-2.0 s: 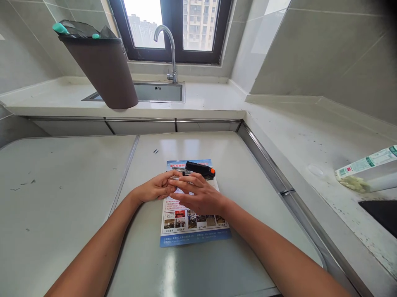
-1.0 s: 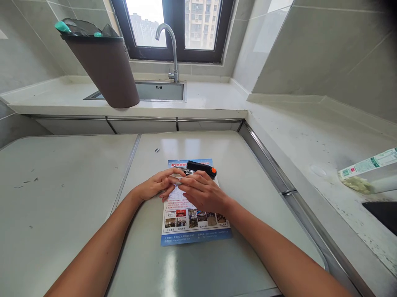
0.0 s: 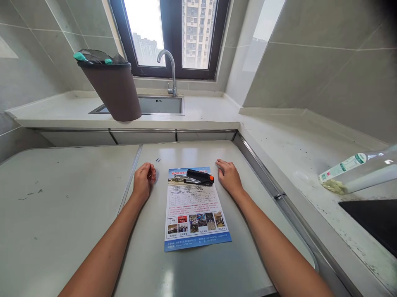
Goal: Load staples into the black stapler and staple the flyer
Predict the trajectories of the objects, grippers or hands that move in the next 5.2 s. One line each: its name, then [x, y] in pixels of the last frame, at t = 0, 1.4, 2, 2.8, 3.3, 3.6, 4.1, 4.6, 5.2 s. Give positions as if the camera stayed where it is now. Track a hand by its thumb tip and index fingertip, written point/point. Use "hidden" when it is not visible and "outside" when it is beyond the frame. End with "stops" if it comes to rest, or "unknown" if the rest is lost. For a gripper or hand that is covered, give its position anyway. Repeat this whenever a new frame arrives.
black stapler with orange button: [199, 177] [197, 187] [197, 183] [204, 173] [204, 174] [203, 176] [201, 181] [202, 182] [208, 179]
small strip of staples: [158, 160] [158, 160] hidden hidden [174, 171] [180, 174] hidden hidden hidden
left hand: [151, 164]/[154, 170] [159, 174]/[163, 164] [160, 172]/[164, 172] [160, 166]/[158, 165] [175, 173]/[176, 168] [179, 176]/[178, 171] [184, 183]/[184, 181] [186, 187]/[186, 185] [184, 185]/[185, 180]
right hand: [221, 169]/[214, 164] [199, 193]/[193, 185] [198, 189]/[195, 181] [204, 177]/[203, 174] [204, 177]/[203, 174] [203, 180]/[201, 175] [202, 187]/[200, 180] [202, 186]/[199, 179] [207, 183]/[205, 178]

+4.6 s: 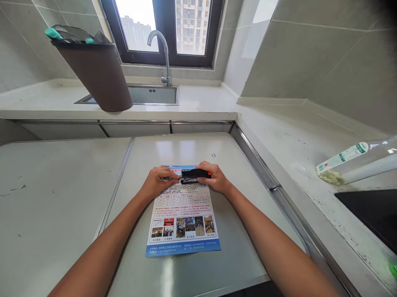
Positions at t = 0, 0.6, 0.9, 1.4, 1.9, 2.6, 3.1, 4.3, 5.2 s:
black stapler with orange button: [195, 175] [200, 173] [189, 186] [209, 158] [209, 161] [208, 171] [208, 170] [208, 169] [185, 193]
blue and white printed flyer: [183, 205] [183, 205] [183, 205] [183, 205] [183, 206] [181, 206] [181, 207] [183, 210] [190, 211]
left hand: [180, 181]/[180, 179] [177, 179]/[178, 174] [181, 188]/[179, 176] [172, 174]/[175, 164] [164, 168]/[169, 169] [162, 169]/[169, 168] [162, 169]/[170, 168] [164, 170]/[170, 170] [160, 163]/[159, 169]
right hand: [196, 180]/[193, 172] [201, 177]/[199, 171] [188, 192]/[186, 183] [208, 159]/[210, 155] [211, 162]/[207, 155] [200, 164]/[202, 170] [200, 164]/[201, 169] [203, 172]/[203, 169] [182, 196]/[186, 194]

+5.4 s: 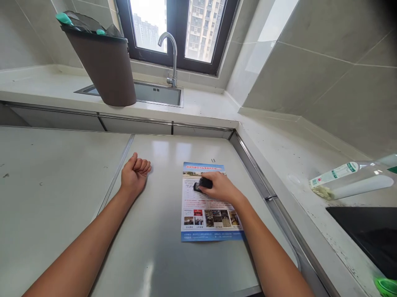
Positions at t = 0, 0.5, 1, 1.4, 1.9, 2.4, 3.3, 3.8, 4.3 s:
black stapler with orange button: [203, 184] [208, 184] [215, 188] stops
left hand: [139, 153]/[133, 171] [126, 152]/[125, 171] [127, 151]/[125, 170] [127, 151]/[126, 171] [125, 151]/[126, 171] [121, 150]/[123, 172] [105, 192]/[106, 208] [108, 195]/[109, 207] [107, 195]/[110, 206]
right hand: [200, 187]/[204, 188] [203, 191]/[209, 188] [227, 158]/[234, 171] [222, 161]/[231, 171] [213, 168]/[216, 166] [212, 168]/[207, 160] [164, 166]/[157, 159] [207, 196]/[203, 199] [203, 215]/[198, 214]

